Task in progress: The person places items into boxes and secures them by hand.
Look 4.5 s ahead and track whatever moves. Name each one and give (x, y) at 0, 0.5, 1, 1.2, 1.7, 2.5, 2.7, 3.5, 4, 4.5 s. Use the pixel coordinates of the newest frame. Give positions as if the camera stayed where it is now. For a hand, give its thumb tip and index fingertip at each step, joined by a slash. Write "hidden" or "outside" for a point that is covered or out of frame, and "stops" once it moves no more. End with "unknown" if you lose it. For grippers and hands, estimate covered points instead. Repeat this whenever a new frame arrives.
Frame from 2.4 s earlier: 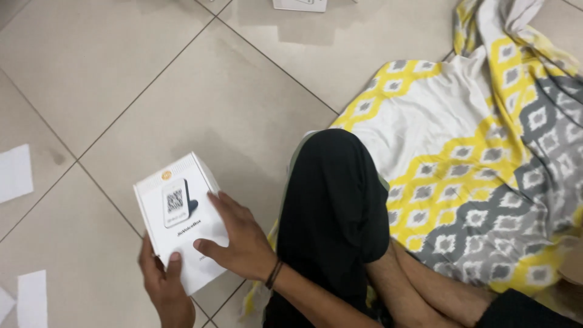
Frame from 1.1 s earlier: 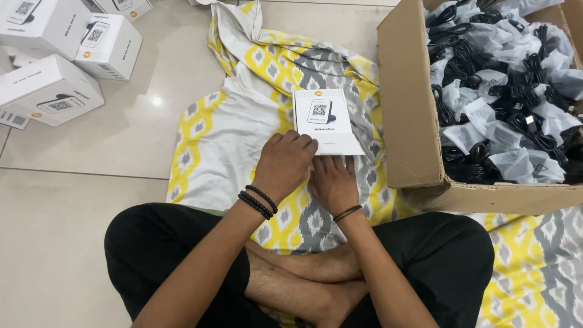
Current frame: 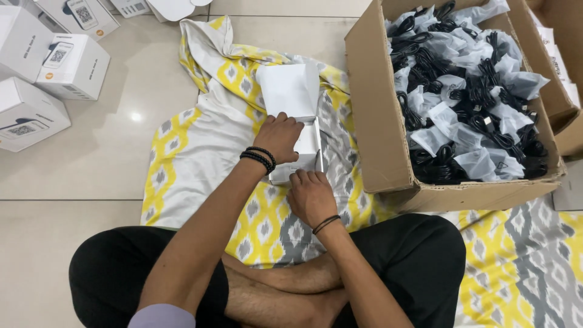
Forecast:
white cardboard insert: (305, 141) (217, 119) (216, 154) stops
coiled black cable: hidden hidden (409, 110) (459, 103) (485, 186) (301, 147) (289, 148) stops
charger in translucent bag: hidden hidden hidden hidden (439, 129) (280, 142) (271, 158) (289, 164) (297, 150) (293, 145)
left hand: (293, 153)/(297, 131) (222, 144)/(208, 111) (310, 137)/(311, 115) (385, 123)/(391, 110) (429, 130)/(429, 122) (274, 124)/(271, 122) (284, 122)/(280, 124) (286, 143)/(286, 134) (277, 159)/(280, 139) (279, 167)/(277, 140)
right hand: (292, 193)/(295, 183) (290, 189)/(295, 175) (410, 120)/(422, 110) (452, 106)/(465, 104) (472, 191)/(472, 191) (292, 152)/(294, 121) (293, 171)/(289, 161) (293, 177)/(292, 168) (298, 151)/(295, 157) (294, 136)/(298, 141)

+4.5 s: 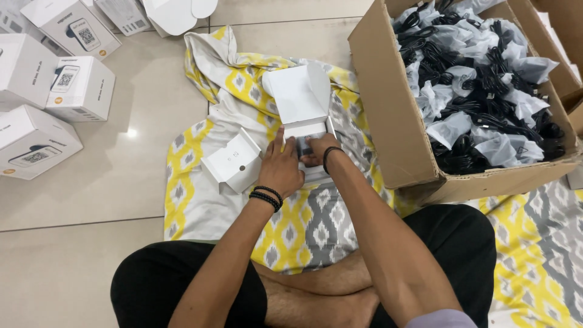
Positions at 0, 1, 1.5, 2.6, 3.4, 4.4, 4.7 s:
white JioVoiceBox box: (308, 146) (314, 142) (314, 142) (315, 144) (314, 150) (323, 144) (323, 149)
white cardboard insert: (232, 161) (232, 158) (320, 147) (322, 135) (331, 155) stops
left hand: (297, 170)/(292, 143) (235, 174)/(218, 158) (296, 164)/(293, 143) (295, 157)/(288, 138) (308, 136)/(277, 105) (281, 118)/(296, 107) (284, 122)/(298, 112)
right hand: (306, 138)/(310, 142) (255, 154)/(258, 132) (344, 145)/(349, 129) (333, 153)/(339, 130) (334, 156)/(346, 131) (365, 117)/(344, 110) (365, 119)/(343, 115)

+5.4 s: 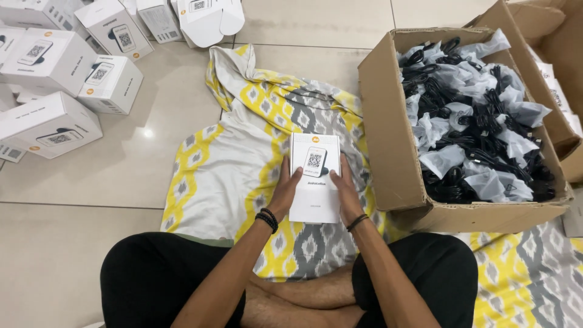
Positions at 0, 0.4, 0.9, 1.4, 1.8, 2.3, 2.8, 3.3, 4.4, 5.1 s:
white JioVoiceBox box: (315, 176) (318, 176) (316, 173) (533, 183) outside outside hidden hidden hidden hidden
white JioVoiceBox box: hidden hidden hidden hidden hidden hidden outside outside (319, 157) (315, 168)
left hand: (302, 168)/(287, 153) (290, 147)/(299, 131) (296, 167)/(292, 143) (443, 209)/(481, 172) outside (345, 231)/(347, 208) outside outside (325, 207)/(343, 179) (317, 185)/(324, 176)
right hand: (328, 173)/(343, 154) (363, 159)/(352, 137) (344, 160)/(333, 151) (567, 219)/(550, 192) outside (403, 219)/(406, 194) outside outside (352, 194)/(347, 188) (317, 201)/(321, 186)

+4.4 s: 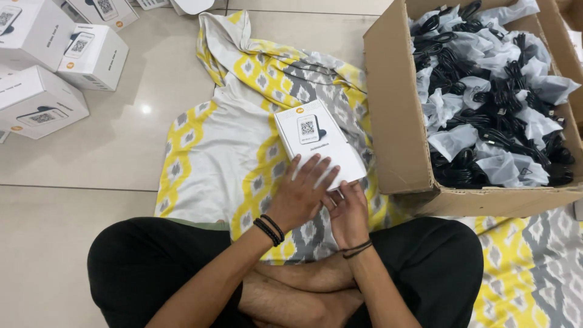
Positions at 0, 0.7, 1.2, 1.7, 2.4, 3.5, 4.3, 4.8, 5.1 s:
white JioVoiceBox box: (317, 144) (311, 157) (307, 159) stops
white cardboard insert: hidden hidden (304, 153) (314, 153) (220, 145) stops
coiled black cable: hidden hidden hidden hidden hidden (468, 171) (349, 169) (294, 168) (294, 168)
charger in translucent bag: hidden hidden hidden hidden hidden (452, 123) (304, 167) (312, 172) (307, 163)
left hand: (322, 198)/(342, 170) (312, 179)/(321, 168) (302, 87)/(316, 69) (302, 164)/(299, 147) (223, 160)/(201, 144) (445, 114)/(431, 115) (298, 151)/(295, 140) (290, 167)/(292, 157) (290, 174)/(291, 151)
right hand: (352, 183)/(347, 176) (314, 192)/(318, 175) (308, 203)/(309, 178) (307, 205)/(310, 177) (316, 201)/(318, 177) (487, 186)/(496, 180) (307, 182)/(303, 170) (311, 173)/(313, 175) (304, 160)/(308, 170)

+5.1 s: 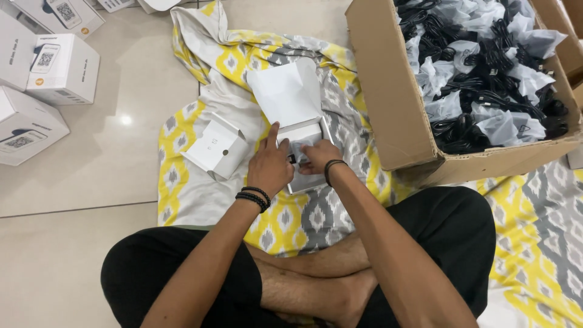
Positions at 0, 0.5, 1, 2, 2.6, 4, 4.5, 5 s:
white cardboard insert: (216, 148) (216, 148) (216, 148) (310, 145) (302, 148) hidden hidden hidden
left hand: (289, 165)/(286, 142) (290, 168)/(289, 150) (289, 164)/(288, 147) (288, 167)/(284, 145) (287, 165)/(272, 130) (299, 158)/(270, 146) (269, 136)/(285, 115) (276, 138)/(265, 116)
right hand: (300, 149)/(305, 159) (304, 142)/(305, 149) (306, 151)/(311, 140) (336, 149)/(341, 130) (333, 173)/(333, 134) (325, 151)/(327, 133) (357, 135)/(329, 119) (346, 137)/(336, 115)

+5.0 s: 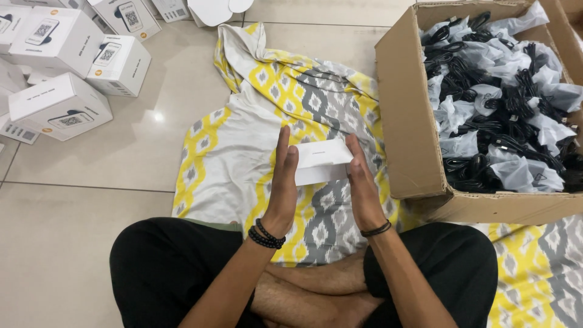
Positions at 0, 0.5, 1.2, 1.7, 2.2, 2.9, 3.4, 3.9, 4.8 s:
white JioVoiceBox box: (321, 161) (318, 171) (517, 152) outside hidden hidden hidden hidden hidden
white JioVoiceBox box: hidden hidden hidden hidden hidden outside (303, 173) (338, 178) (342, 190)
left hand: (291, 149)/(285, 129) (276, 144)/(291, 131) (432, 209)/(457, 175) outside unknown
right hand: (357, 159)/(352, 138) (362, 160)/(350, 134) (569, 224)/(570, 177) outside (256, 313)/(250, 292) outside (352, 190)/(352, 157) (371, 166)/(366, 159) (328, 248)/(330, 236)

